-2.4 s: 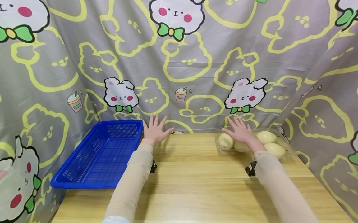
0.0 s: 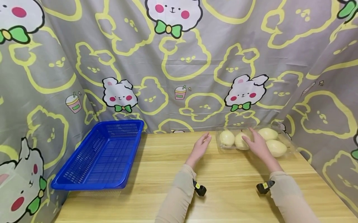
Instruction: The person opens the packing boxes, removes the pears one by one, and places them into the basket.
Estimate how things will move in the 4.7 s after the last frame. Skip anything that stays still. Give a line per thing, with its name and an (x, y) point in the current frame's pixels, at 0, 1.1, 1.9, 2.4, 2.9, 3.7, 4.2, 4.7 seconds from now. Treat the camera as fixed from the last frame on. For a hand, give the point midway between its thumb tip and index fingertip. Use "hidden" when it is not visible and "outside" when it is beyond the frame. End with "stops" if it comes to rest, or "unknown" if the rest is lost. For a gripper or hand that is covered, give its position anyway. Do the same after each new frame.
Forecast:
clear plastic clamshell box of pears: (234, 139) (230, 141) (222, 145) (213, 148) (205, 151) (197, 154) stops
left hand: (210, 134) (215, 139) (205, 141) (196, 144) (188, 150) (178, 152) (174, 146) (172, 141)
right hand: (248, 131) (243, 136) (235, 139) (227, 142) (219, 146) (212, 149) (212, 150) (201, 163)

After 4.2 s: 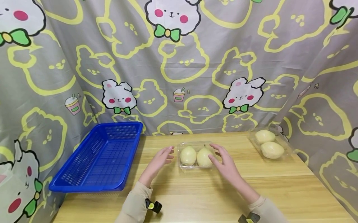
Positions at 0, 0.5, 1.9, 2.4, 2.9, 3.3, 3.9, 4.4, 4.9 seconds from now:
left hand: (173, 148) (171, 143) (176, 149) (176, 151) (179, 154) (182, 155) (181, 153) stops
right hand: (210, 151) (199, 164) (190, 169) (191, 170) stops

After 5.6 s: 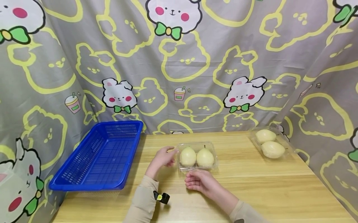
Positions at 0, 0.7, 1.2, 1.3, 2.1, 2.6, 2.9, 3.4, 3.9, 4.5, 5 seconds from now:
left hand: (176, 149) (182, 144) (196, 150) (198, 151) (216, 171) (218, 177) (213, 173) (209, 170) stops
right hand: (187, 177) (203, 158) (220, 146) (221, 145) (224, 145) (221, 147) (220, 148) (218, 148) (217, 148) (214, 149) (212, 152)

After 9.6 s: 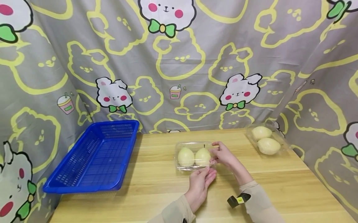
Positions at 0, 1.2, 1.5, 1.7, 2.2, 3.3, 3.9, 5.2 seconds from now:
left hand: (211, 169) (188, 171) (181, 169) (177, 166) (174, 156) (179, 156) unknown
right hand: (211, 148) (213, 148) (213, 148) (213, 148) (213, 147) (214, 141) (217, 136) (217, 133)

